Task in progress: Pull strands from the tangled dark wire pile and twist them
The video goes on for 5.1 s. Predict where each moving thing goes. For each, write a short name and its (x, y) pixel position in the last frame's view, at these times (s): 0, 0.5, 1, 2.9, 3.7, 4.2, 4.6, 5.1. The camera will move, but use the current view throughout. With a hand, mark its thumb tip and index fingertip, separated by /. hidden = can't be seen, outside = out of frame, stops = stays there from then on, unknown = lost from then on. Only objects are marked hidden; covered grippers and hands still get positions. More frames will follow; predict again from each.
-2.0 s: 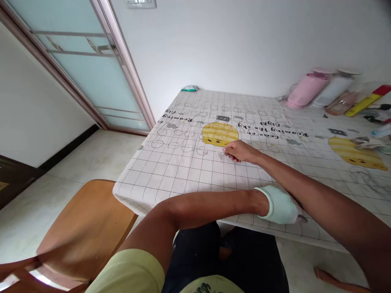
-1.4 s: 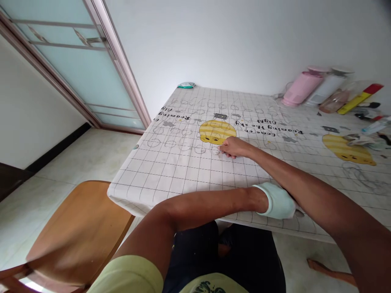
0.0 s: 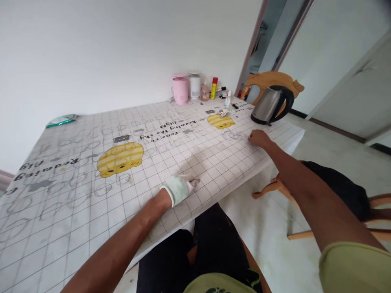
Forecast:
thin dark wire strand: hidden hidden (237, 137) hidden (166, 151) (161, 155) (158, 152) (157, 154)
right hand: (250, 139)/(251, 138) (251, 136)/(250, 136) (239, 135)/(238, 137) unknown

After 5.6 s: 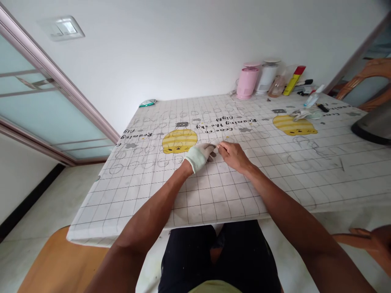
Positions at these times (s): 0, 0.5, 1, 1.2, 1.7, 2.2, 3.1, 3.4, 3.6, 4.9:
left hand: (214, 147)/(217, 150) (214, 148)/(219, 150) (213, 152)/(215, 157) (214, 154)/(215, 159) (213, 153)/(216, 158) (210, 153)/(211, 158) (207, 147)/(209, 151) (207, 145)/(212, 150) (212, 150)/(215, 155) (209, 141)/(214, 144)
right hand: (217, 146)/(226, 154) (216, 150)/(223, 157) (220, 152)/(218, 152) (220, 152)/(219, 157) (221, 149)/(224, 154) (226, 148)/(221, 153) (230, 142)/(229, 139) (236, 136)/(234, 130) (223, 148)/(223, 148) (217, 148)/(219, 153)

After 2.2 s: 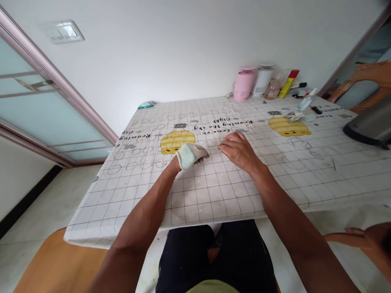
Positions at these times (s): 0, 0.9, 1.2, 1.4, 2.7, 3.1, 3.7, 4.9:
thin dark wire strand: (214, 151) (214, 145) (216, 145) (217, 148) (211, 148) (211, 146) (213, 147) (206, 156)
left hand: (206, 154)/(208, 158) (204, 147)/(206, 152) (204, 146)/(208, 150) (208, 150)/(212, 155) (206, 142)/(211, 144) (206, 144)/(210, 145) (211, 151)/(214, 149) (248, 194)/(236, 197)
right hand: (222, 148)/(218, 153) (226, 142)/(225, 140) (231, 136)/(230, 131) (219, 148)/(219, 148) (213, 149)/(215, 153) (215, 147)/(212, 150) (218, 149)/(213, 152) (205, 153)/(208, 158)

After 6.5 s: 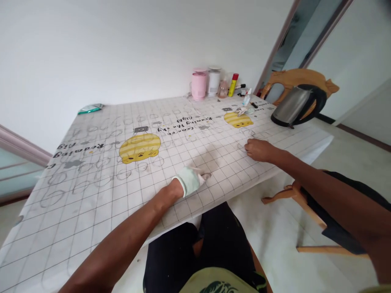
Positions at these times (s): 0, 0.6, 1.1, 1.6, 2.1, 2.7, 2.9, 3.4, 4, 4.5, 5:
thin dark wire strand: (244, 147) (213, 154) (203, 151) (194, 153) (191, 151) (191, 151) (190, 150) (188, 152) stops
left hand: (208, 175)/(204, 181) (200, 156)/(201, 163) (193, 151)/(191, 156) (191, 152)/(194, 155) (189, 149)/(191, 154) (186, 147)/(190, 148) (188, 148)/(190, 148) (188, 149)/(187, 154) (190, 151)/(186, 159) (186, 151)/(188, 151) (191, 159)/(193, 161)
right hand: (247, 150)/(248, 152) (219, 155)/(216, 158) (204, 152)/(204, 148) (194, 149)/(195, 158) (190, 151)/(191, 160) (191, 151)/(191, 157) (191, 150)/(191, 156) (189, 155)/(188, 155) (187, 155)/(188, 158) (191, 156)/(189, 160) (194, 152)/(189, 144)

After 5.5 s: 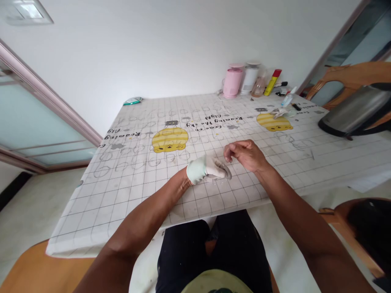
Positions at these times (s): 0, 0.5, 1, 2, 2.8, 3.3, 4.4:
thin dark wire strand: (227, 159) (230, 144) (229, 144) (224, 153) (225, 151) (227, 143) (226, 143)
left hand: (228, 176)/(230, 177) (222, 150)/(226, 155) (224, 153)/(226, 152) (222, 150)/(222, 157) (219, 148)/(221, 154) (217, 145)/(220, 151) (215, 141)/(217, 145)
right hand: (228, 146)/(226, 157) (235, 133)/(233, 145) (231, 131)/(233, 145) (230, 153)/(229, 160) (232, 153)/(229, 148) (241, 146)/(230, 144) (232, 146)/(231, 146)

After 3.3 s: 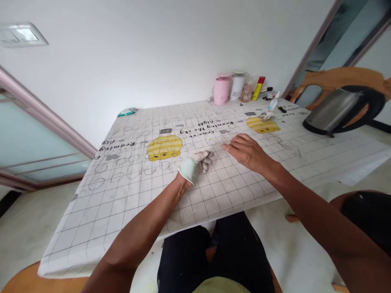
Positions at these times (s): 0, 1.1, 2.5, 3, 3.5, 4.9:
thin dark wire strand: (219, 148) (217, 148) (203, 145) (205, 145) (200, 148) (206, 146)
left hand: (209, 150)/(212, 156) (206, 147)/(209, 150) (200, 149)/(201, 148) (201, 147)/(202, 148) (197, 146)/(199, 150) (208, 159)/(209, 160)
right hand: (231, 150)/(221, 148) (223, 150)/(222, 150) (208, 145)/(203, 146) (209, 146)/(205, 146) (203, 146)/(202, 153) (210, 140)/(206, 141)

